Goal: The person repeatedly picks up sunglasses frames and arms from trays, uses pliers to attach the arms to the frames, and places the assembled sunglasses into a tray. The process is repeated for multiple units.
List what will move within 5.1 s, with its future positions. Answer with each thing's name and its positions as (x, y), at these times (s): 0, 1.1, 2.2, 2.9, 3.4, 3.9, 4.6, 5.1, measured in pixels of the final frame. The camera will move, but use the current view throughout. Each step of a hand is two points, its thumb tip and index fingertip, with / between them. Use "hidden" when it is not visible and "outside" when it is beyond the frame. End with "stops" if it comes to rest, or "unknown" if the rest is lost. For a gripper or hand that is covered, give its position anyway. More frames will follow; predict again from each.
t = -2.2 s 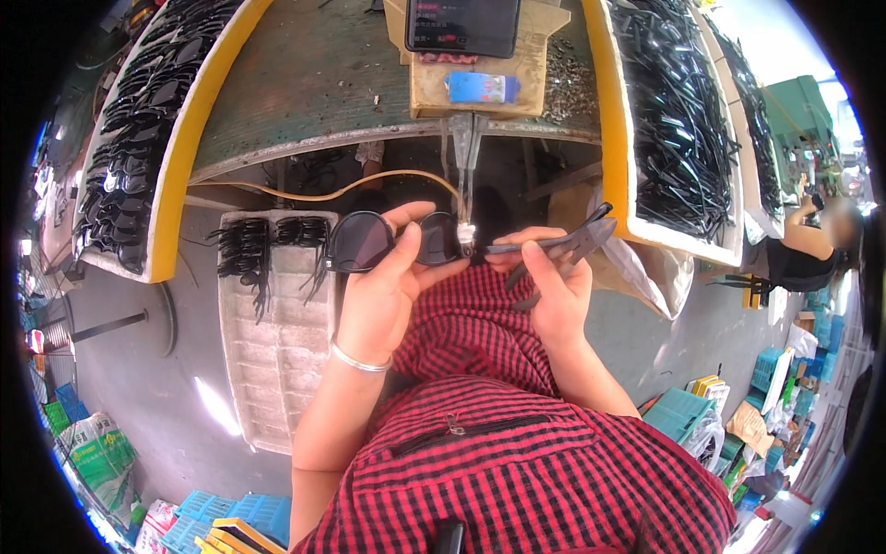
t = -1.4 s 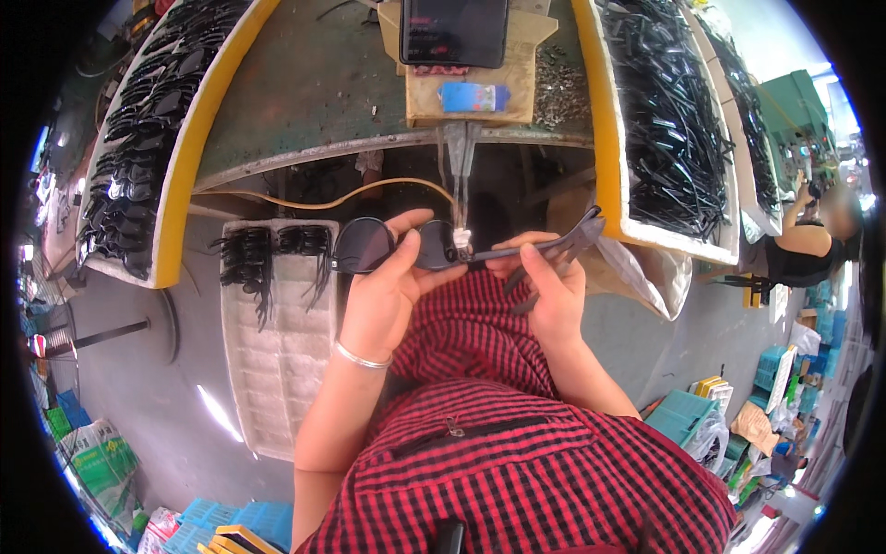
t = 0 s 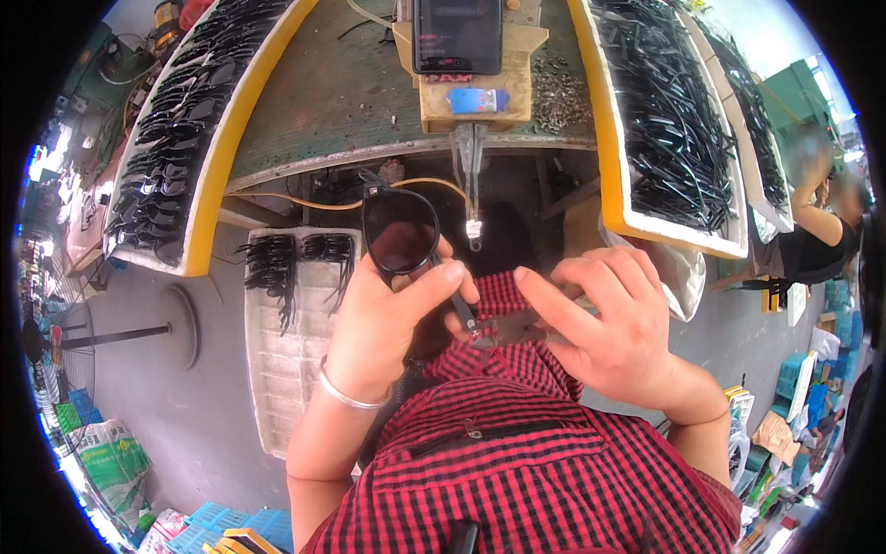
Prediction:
black-handled cutting pliers: (523, 327) (626, 112) (656, 264) (536, 329) (533, 289) (517, 319) (515, 289) (544, 277)
black sunglasses frame: (404, 247) (421, 236) (305, 102) (327, 102) stops
black sunglasses frame: hidden hidden hidden hidden (330, 267) (317, 278) (419, 396) (422, 264)
black sunglasses temple arm: hidden hidden hidden hidden hidden hidden (484, 330) (525, 275)
left hand: (456, 264)/(448, 248) (453, 264)/(457, 247) (318, 116)/(299, 104) (272, 339)/(268, 337) (323, 271)/(329, 281) (309, 272)/(310, 284) (348, 431)/(384, 419) (437, 263)/(446, 249)
right hand: (555, 314)/(533, 279) (607, 126)/(604, 116) (631, 268)/(624, 246) (533, 358)/(509, 335) (523, 329)/(513, 319) (504, 348)/(500, 329) (495, 328)/(454, 312) (510, 283)/(507, 280)

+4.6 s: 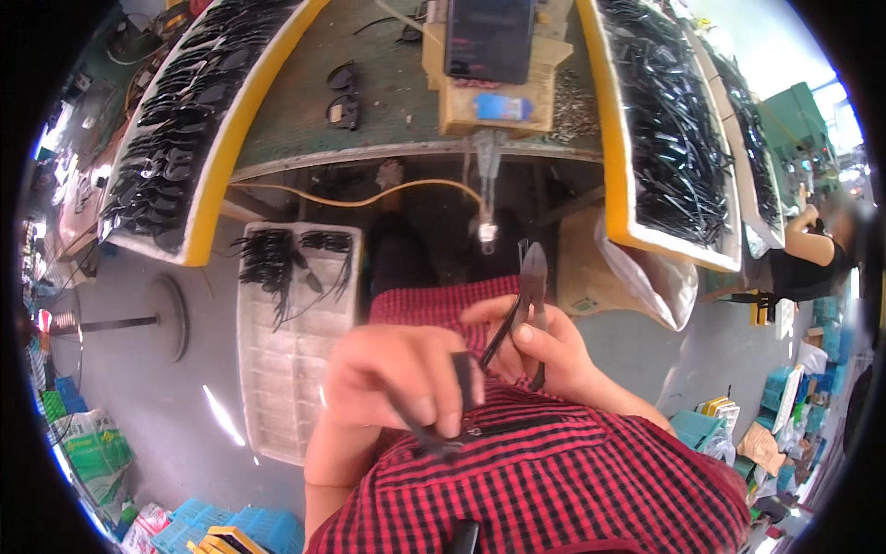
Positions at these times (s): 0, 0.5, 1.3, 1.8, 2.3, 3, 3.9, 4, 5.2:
black-handled cutting pliers: (533, 294) (554, 284) (577, 267) (580, 260) (580, 259) (579, 257) (567, 267) (561, 270) (635, 267)
black sunglasses frame: (450, 395) (435, 264) (430, 241) (431, 243) (430, 242) (429, 240) (476, 293) (484, 297) (378, 262)
black sunglasses temple arm: (501, 332) (536, 281) (565, 253) (561, 250) (559, 250) (553, 250) (533, 303) (529, 307) (415, 237)
left hand: (378, 431)/(412, 418) (451, 264)/(459, 251) (448, 225)/(458, 210) (448, 228)/(454, 209) (448, 228)/(454, 209) (447, 227)/(456, 213) (495, 327)/(493, 305) (512, 335)/(507, 308) (437, 265)/(423, 255)
right hand: (513, 330)/(471, 314) (522, 288)/(518, 285) (537, 260)/(534, 249) (542, 257)/(536, 246) (542, 257)/(536, 245) (544, 256)/(536, 246) (543, 307)/(523, 308) (538, 313)/(518, 309) (630, 279)/(636, 243)

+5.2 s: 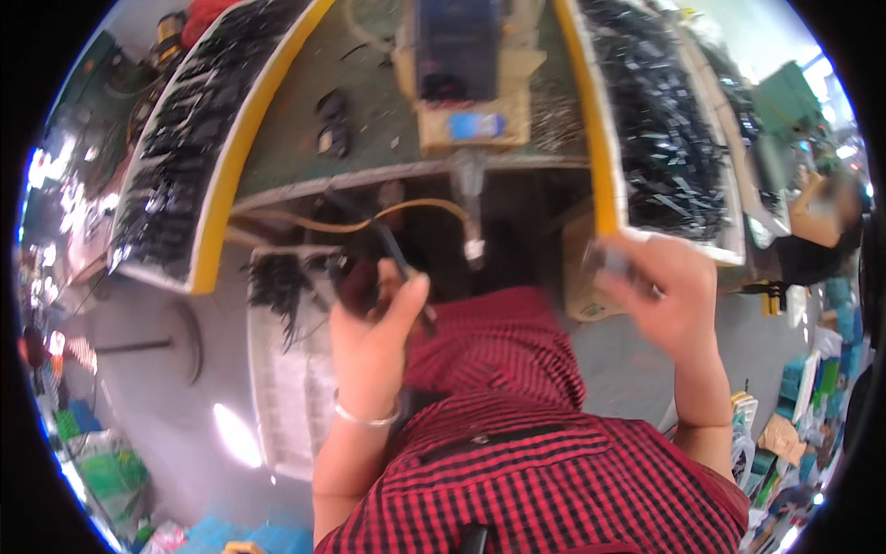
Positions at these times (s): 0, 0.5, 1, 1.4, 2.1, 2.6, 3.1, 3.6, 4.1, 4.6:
black-handled cutting pliers: (617, 266) (611, 98) (577, 196) (714, 115) (659, 229) (666, 208) (634, 221) (562, 282) (542, 257) (549, 266)
black sunglasses frame: (363, 283) (394, 290) (447, 295) (310, 128) (320, 126) stops
black sunglasses frame: hidden hidden hidden hidden hidden (313, 286) (290, 309) (467, 333) (422, 278) (424, 269)
black sunglasses temple arm: (396, 256) (416, 236) hidden hidden hidden hidden hidden hidden hidden hidden
black sunglasses temple arm: hidden hidden hidden hidden hidden (645, 213) (612, 226) (548, 287) (530, 253) (538, 255)
left hand: (418, 282)/(406, 273) (439, 289)/(431, 279) (486, 299)/(487, 283) (314, 146)/(276, 126) (290, 202)/(271, 187) (321, 293)/(318, 302) (291, 312)/(290, 303) (489, 364)/(469, 289) (455, 264)/(458, 253) (462, 263)/(464, 244)
right hand: (614, 279)/(616, 242) (614, 112)/(620, 102) (564, 206)/(557, 212) (697, 118)/(700, 110) (632, 229)/(626, 205) (654, 195)/(645, 184) (633, 208)/(613, 184) (520, 300)/(520, 299) (509, 258)/(503, 257) (519, 258)/(508, 254)

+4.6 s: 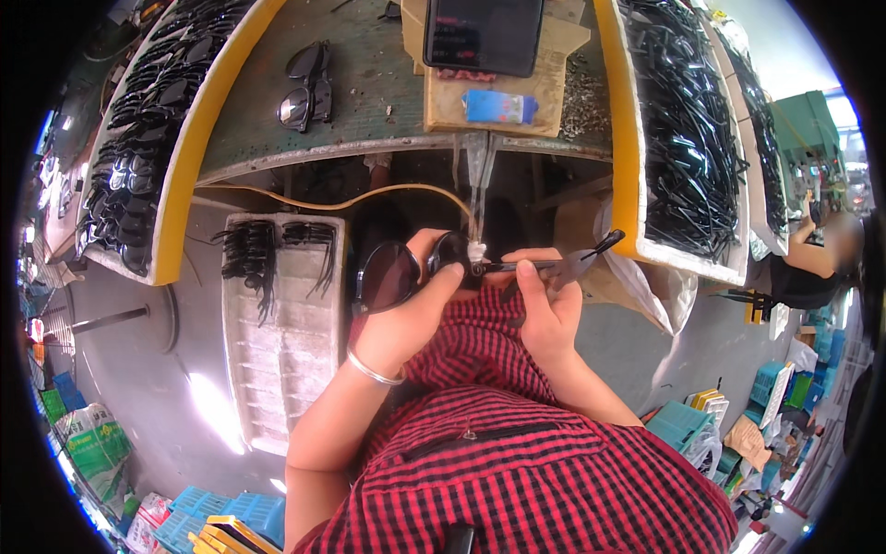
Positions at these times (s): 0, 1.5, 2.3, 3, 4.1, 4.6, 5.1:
black-handled cutting pliers: (556, 277) hidden (569, 300) (621, 309) (523, 324) (640, 114) (613, 246)
black sunglasses frame: (414, 269) (411, 268) (392, 320) (445, 316) (429, 312) (313, 139) (277, 79)
black sunglasses temple arm: (545, 263) hidden (517, 305) hidden hidden hidden hidden
left hand: (459, 266)/(462, 241) (458, 276)/(463, 238) (444, 328)/(464, 285) (466, 322)/(492, 271) (376, 299)/(397, 281) (322, 234)/(334, 219) (292, 83)/(262, 98)

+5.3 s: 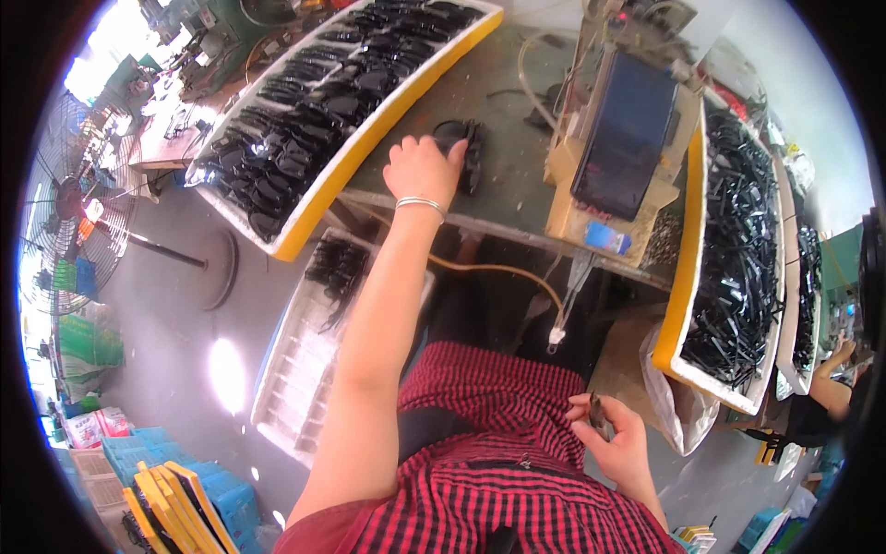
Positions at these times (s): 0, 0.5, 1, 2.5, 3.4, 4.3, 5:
black-handled cutting pliers: (599, 417) (570, 407) (576, 399) (607, 350) (610, 362) (610, 363) (602, 384)
black sunglasses frame: hidden hidden (390, 285) (501, 336) (508, 338) (493, 351) (482, 361)
black sunglasses temple arm: hidden (558, 410) (564, 409) (595, 345) (602, 352) (600, 352) (575, 378)
left hand: (456, 149)/(427, 147) (356, 301)/(358, 301) (379, 288)/(374, 294) (523, 328)/(535, 316) (538, 331)/(550, 314) unknown
right hand: (578, 424)/(579, 405) (574, 416)/(551, 396) (574, 410)/(558, 400) (577, 347)/(572, 342) (588, 354)/(580, 343) (588, 352)/(579, 342) (588, 377)/(576, 369)

